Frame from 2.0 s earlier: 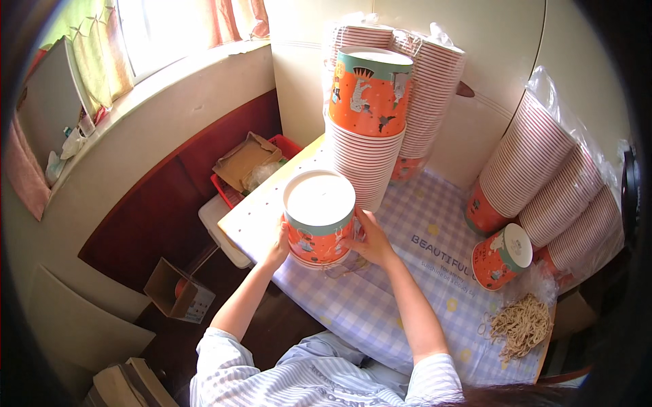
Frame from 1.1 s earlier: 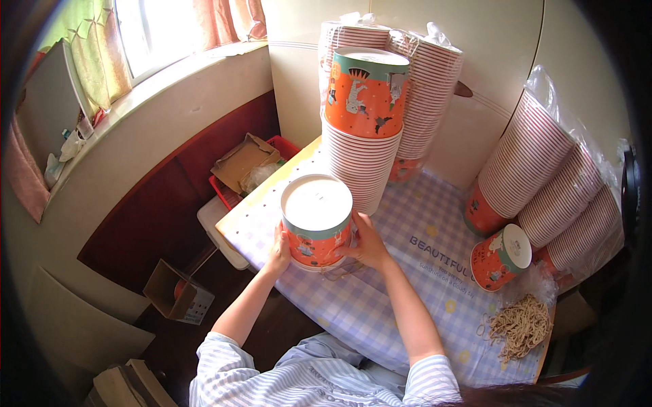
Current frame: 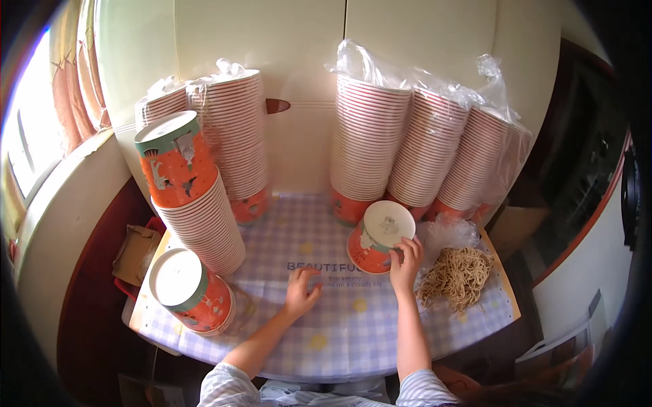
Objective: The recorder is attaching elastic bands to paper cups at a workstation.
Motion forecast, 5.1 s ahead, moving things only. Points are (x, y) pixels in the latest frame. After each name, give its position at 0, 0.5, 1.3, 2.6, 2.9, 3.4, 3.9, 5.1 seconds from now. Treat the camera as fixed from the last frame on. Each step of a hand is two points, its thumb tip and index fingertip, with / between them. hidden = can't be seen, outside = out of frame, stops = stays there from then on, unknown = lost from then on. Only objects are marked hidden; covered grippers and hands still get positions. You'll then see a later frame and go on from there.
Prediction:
orange Halloween paper bucket: (380, 237) (333, 277) (321, 258) (300, 255) (309, 254) (324, 262) stops
left hand: (319, 286)/(317, 274) (296, 278)/(297, 272) (288, 278)/(283, 280) (320, 300)/(324, 282) (317, 301)/(317, 288) (329, 307)/(329, 292) (329, 308)/(329, 293) (329, 315)/(331, 293)
right hand: (391, 250)/(397, 247) (374, 263)/(367, 268) (363, 270)/(358, 260) (388, 293)/(390, 292) (345, 299)/(347, 297) (337, 298)/(335, 293) (341, 297)/(341, 293) (338, 300)/(341, 296)

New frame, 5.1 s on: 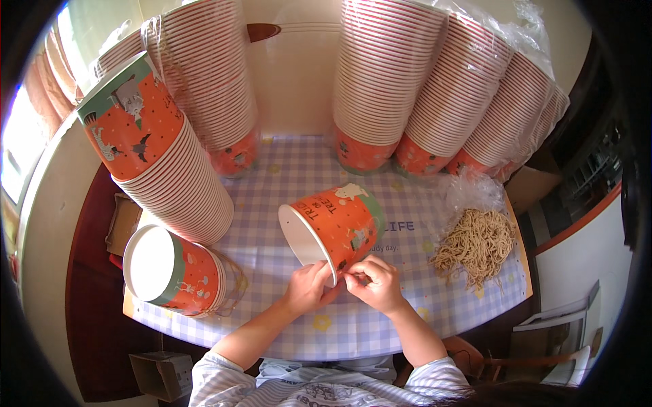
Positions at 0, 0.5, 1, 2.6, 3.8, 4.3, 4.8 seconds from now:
orange Halloween paper bucket: (331, 230) (333, 232) (317, 230) (288, 235) stops
beige string: (344, 274) (342, 276) (338, 275) (357, 251) (349, 237) (346, 240) (340, 244)
left hand: (335, 285)/(337, 262) (330, 281)/(338, 272) (336, 281)/(339, 274) (343, 250)/(345, 245) (341, 255)/(342, 251) (333, 242)/(328, 238) (338, 247)/(329, 237)
right hand: (346, 274)/(350, 270) (345, 278)/(347, 273) (335, 275)/(349, 271) (363, 257)/(365, 256) (361, 243)/(354, 233) (359, 257)/(360, 255) (338, 269)/(342, 263)

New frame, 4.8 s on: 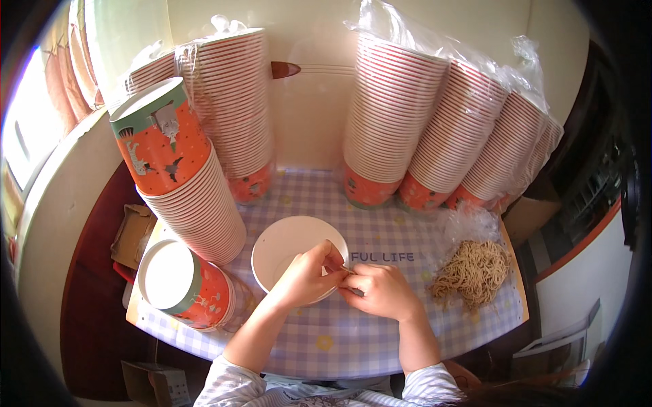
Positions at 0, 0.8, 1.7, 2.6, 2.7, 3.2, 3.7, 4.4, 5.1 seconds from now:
left hand: (344, 272)/(336, 263) (339, 265)/(330, 256) (335, 275)/(333, 269) (342, 272)/(339, 266) (341, 272)/(339, 265) (342, 269)/(339, 254) (342, 269)/(342, 254) (341, 269)/(342, 251) (345, 266)/(349, 250)
right hand: (343, 292)/(348, 287) (345, 271)/(349, 267) (351, 270)/(353, 265) (350, 271)/(353, 267) (350, 271)/(352, 266) (349, 272)/(353, 267) (350, 273)/(352, 268) (363, 273)/(364, 262) (354, 269)/(356, 264)

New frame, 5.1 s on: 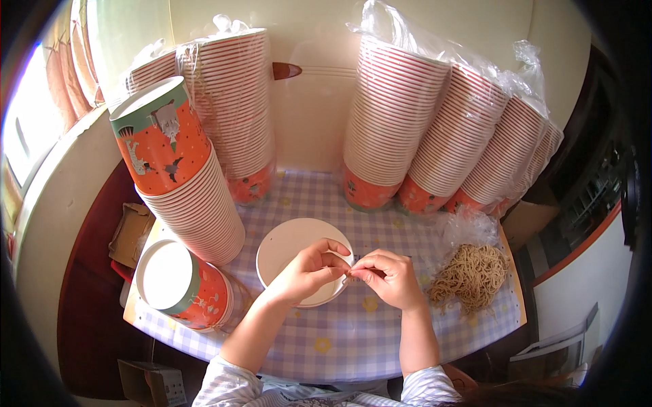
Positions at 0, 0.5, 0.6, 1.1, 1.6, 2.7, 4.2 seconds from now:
orange Halloween paper bucket: (304, 260) (304, 260) (304, 260) (304, 260) (304, 260) (313, 254) (339, 220)
beige string: (349, 273) (353, 268) (353, 268) (351, 270) (352, 267) (356, 262) (324, 261)
left hand: (344, 269)/(348, 253) (349, 271)/(345, 272) (347, 269)/(343, 271) (345, 270)/(343, 267) (345, 267)/(343, 265) (330, 289)/(331, 274) (321, 274)/(323, 274)
right hand: (353, 272)/(355, 267) (356, 266)/(358, 264) (357, 267)/(358, 263) (356, 268)/(359, 266) (357, 267)/(360, 266) (368, 259)/(368, 263) (319, 286)/(316, 286)

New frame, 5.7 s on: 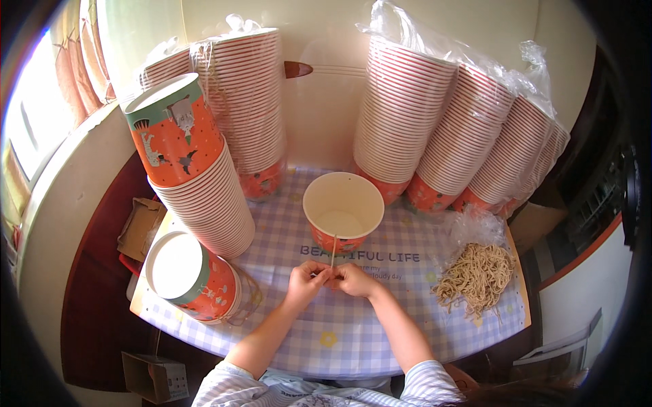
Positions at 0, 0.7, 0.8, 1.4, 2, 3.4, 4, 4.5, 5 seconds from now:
orange Halloween paper bucket: (343, 212) (343, 212) (343, 212) (343, 212) (353, 221) (355, 222) (380, 246) (373, 248) (372, 248)
beige string: (333, 256) (331, 254) (329, 253) (326, 251) (313, 281) (365, 310) (432, 288) (393, 257) (366, 268)
left hand: (328, 269)/(328, 268) (324, 265)/(325, 266) (324, 264)/(325, 265) (326, 251)/(326, 253) (328, 247)/(324, 246) (319, 241)/(323, 231) (404, 274)/(404, 271) (363, 255)/(365, 249) (325, 224)/(329, 223)
right hand: (326, 283)/(326, 284) (319, 290)/(322, 291) (318, 292)/(321, 293) (310, 309)/(312, 307) (312, 318)/(315, 316) (388, 373)/(377, 370) (483, 243)/(466, 256) (414, 270)/(411, 246) (344, 253)/(366, 218)

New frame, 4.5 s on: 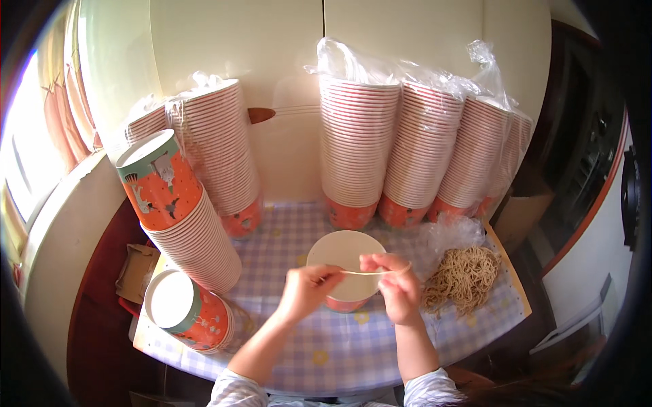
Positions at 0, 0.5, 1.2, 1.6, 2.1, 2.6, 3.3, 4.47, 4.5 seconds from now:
orange Halloween paper bucket: (346, 268) (347, 268) (373, 268) (370, 276) (371, 277) (370, 278) (373, 279) (362, 283) (362, 283)
beige string: (363, 273) (349, 288) (372, 285) (373, 302) (376, 311) (375, 313) (381, 312) (356, 287) (356, 287)
left hand: (338, 275)/(340, 270) (305, 253)/(309, 251) (342, 281)/(342, 275) (333, 275)/(334, 269) (339, 282)/(339, 275) (339, 282)/(338, 277) (341, 285)/(341, 279) (335, 287)/(337, 286) (337, 288)/(338, 286)
right hand: (379, 281)/(371, 259) (322, 276)/(336, 242) (354, 257)/(359, 245) (358, 285)/(359, 254) (368, 292)/(360, 255) (365, 295)/(357, 258) (356, 289)/(353, 280) (353, 291)/(349, 295) (354, 290)/(350, 294)

